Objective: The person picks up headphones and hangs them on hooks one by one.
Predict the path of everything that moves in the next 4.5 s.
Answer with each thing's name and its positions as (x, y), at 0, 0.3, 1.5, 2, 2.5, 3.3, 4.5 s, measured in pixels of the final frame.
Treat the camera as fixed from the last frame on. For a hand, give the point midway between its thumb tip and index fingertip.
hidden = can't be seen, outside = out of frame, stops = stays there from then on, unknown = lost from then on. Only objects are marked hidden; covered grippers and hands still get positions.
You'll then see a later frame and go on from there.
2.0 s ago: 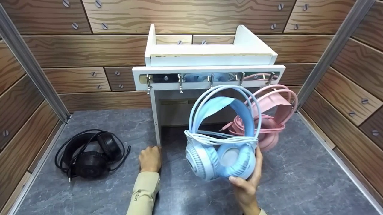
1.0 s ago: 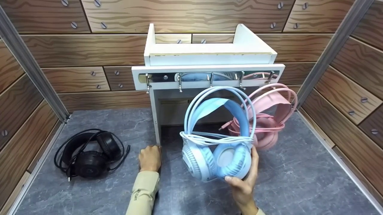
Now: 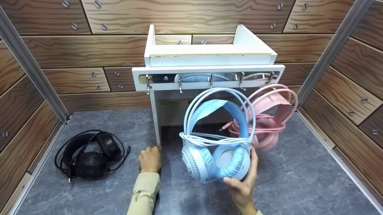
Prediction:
light blue headphones: (218, 139) (217, 138) (213, 135) (211, 133) (211, 131) (209, 128) (207, 122)

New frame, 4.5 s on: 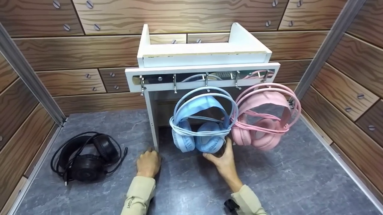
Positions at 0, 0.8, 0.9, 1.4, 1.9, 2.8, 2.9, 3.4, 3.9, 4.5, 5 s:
left hand: (164, 158) (160, 151) (160, 152) (155, 154) (143, 154) (134, 154) (133, 154) (125, 155) (123, 157) (116, 158) (108, 158)
right hand: (219, 145) (229, 152) (230, 153) (231, 155) (231, 157) (226, 157) (226, 157) (224, 157) (221, 157) (222, 154) (220, 154)

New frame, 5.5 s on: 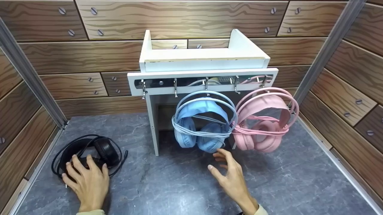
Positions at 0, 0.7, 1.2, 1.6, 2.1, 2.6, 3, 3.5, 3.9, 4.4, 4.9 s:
left hand: (106, 162) (102, 163) (97, 162) (94, 163) (95, 161) (95, 161) (95, 160) (95, 163) (96, 163) (98, 163) (101, 163)
right hand: (217, 158) (216, 157) (215, 157) (215, 157) (215, 159) (210, 160) stops

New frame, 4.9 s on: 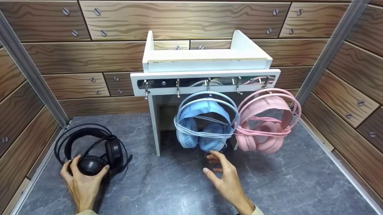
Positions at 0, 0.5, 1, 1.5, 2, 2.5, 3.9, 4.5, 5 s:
black headphones: (92, 152) (92, 151) (93, 146) (93, 146) (94, 145) (96, 145) (102, 145) (104, 144) (107, 145)
left hand: (103, 162) (103, 162) (105, 159) (105, 160) (107, 161) (108, 161) (112, 165) stops
right hand: (211, 161) (211, 160) (211, 160) (211, 159) (210, 159) (210, 159) (206, 155) stops

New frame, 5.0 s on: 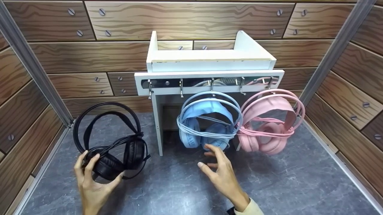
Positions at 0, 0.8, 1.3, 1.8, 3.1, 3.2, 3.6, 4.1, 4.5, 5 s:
black headphones: (111, 144) (113, 143) (113, 144) (117, 144) (122, 145) (122, 145) (122, 146) (124, 146) (126, 146) (129, 146)
left hand: (118, 164) (120, 166) (120, 167) (123, 167) (126, 170) (126, 170) (126, 171) (127, 171) (129, 172) (132, 172)

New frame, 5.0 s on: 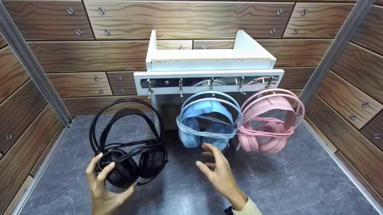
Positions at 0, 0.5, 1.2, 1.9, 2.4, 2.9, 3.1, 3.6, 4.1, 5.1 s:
black headphones: (128, 146) (130, 147) (131, 147) (132, 148) (133, 148) (134, 148) (135, 149) (134, 148) (134, 146) (136, 144)

